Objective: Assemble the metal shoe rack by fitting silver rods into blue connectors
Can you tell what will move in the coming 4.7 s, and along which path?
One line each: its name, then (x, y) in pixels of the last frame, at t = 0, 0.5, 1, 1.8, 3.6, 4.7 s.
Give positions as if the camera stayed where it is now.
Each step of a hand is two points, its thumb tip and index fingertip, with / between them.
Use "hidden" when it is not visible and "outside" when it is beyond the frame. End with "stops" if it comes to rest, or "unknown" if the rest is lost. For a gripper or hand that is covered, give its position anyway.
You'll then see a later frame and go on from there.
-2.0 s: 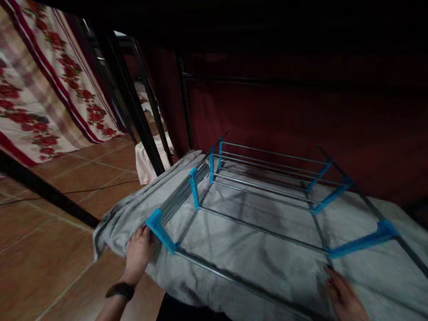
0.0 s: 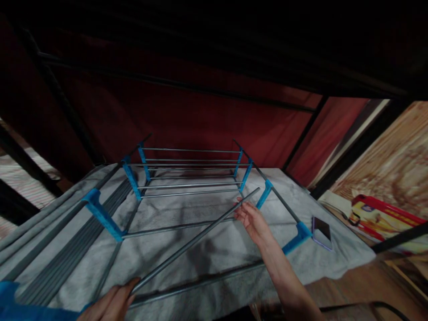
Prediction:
silver metal rod: hidden (190, 229) (182, 219) (180, 225) (176, 242) (164, 240)
metal shoe rack frame with blue connectors: (187, 210) (187, 210) (187, 210) (191, 202) stops
right hand: (243, 204)/(241, 202) (242, 203)/(239, 204) (286, 191)/(280, 191) (277, 202)/(273, 197) (286, 240)/(281, 259) (282, 242)/(276, 253)

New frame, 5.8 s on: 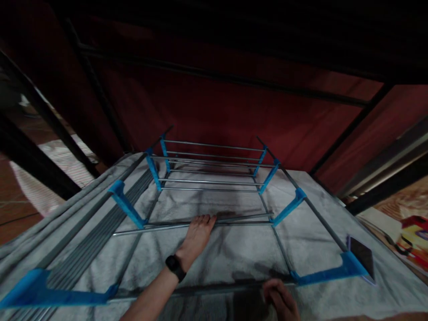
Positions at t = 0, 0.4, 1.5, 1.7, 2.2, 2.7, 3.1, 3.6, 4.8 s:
silver metal rod: (195, 225) (204, 225) (222, 230) (221, 230) (224, 218) (223, 201) (224, 192) (223, 189) (223, 185)
left hand: (205, 226)/(215, 218) (213, 229)/(221, 223) (220, 233)/(223, 233) (219, 232)/(222, 231) (205, 225)/(216, 209) (189, 227)/(190, 213) (187, 229)/(192, 220) stops
right hand: (268, 288)/(266, 294) (259, 260)/(254, 262) (248, 239)/(248, 234) (248, 238)/(248, 234) (248, 228)/(249, 225) (241, 211)/(244, 208) (242, 200)/(244, 198) (242, 197)/(242, 195) (241, 191)/(243, 191)

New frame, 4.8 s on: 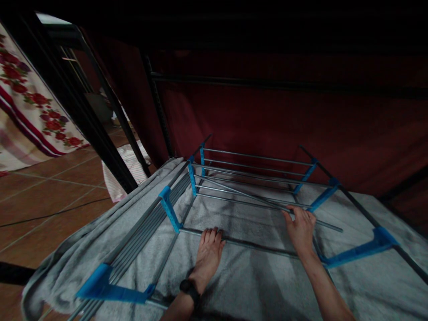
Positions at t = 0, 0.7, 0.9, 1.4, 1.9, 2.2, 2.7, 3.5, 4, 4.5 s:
silver metal rod: (261, 200) (259, 197) (260, 196) (259, 196) (250, 183) (250, 182) (250, 182) stops
left hand: (222, 242)/(224, 233) (222, 242)/(224, 233) (222, 242)/(222, 233) (222, 242)/(222, 233) (222, 240)/(222, 231) (221, 240)/(221, 232) (222, 238)/(222, 231) (247, 201)/(249, 192) (256, 190)/(264, 188) (256, 188)/(265, 185)
right hand: (284, 212)/(287, 211) (286, 210)/(286, 209) (286, 209)/(286, 209) (286, 207)/(285, 205) (282, 193)/(281, 192) (282, 189)/(280, 189) (279, 189)/(277, 188) (269, 191)/(265, 187) (284, 194)/(276, 186) (301, 192)/(297, 187)

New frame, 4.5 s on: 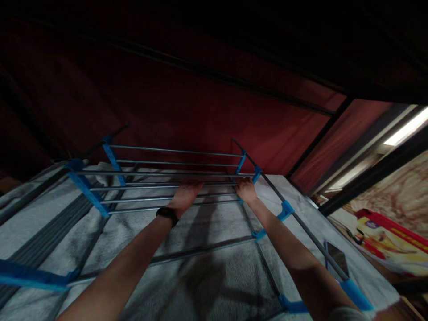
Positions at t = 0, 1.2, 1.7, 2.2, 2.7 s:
left hand: (194, 191)/(205, 185) (194, 190)/(203, 185) (189, 199)/(199, 186) (143, 289)/(151, 272) outside
right hand: (237, 186)/(235, 181) (231, 190)/(227, 181) (225, 207)/(221, 190) (232, 256)/(228, 236) (227, 269)/(226, 248)

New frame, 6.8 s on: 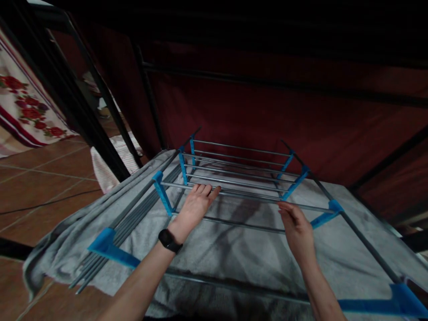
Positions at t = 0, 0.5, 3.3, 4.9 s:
left hand: (209, 197)/(219, 189) (208, 197)/(219, 188) (148, 200)/(151, 197) (148, 201)/(151, 197)
right hand: (283, 211)/(278, 206) (281, 212)/(275, 202) (272, 206)/(270, 199) (272, 207)/(270, 200)

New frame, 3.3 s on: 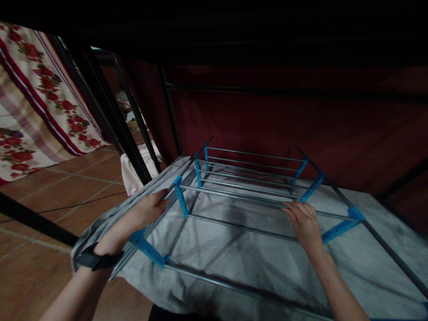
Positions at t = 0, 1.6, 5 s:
silver metal rod: (261, 200) (261, 200) (244, 194)

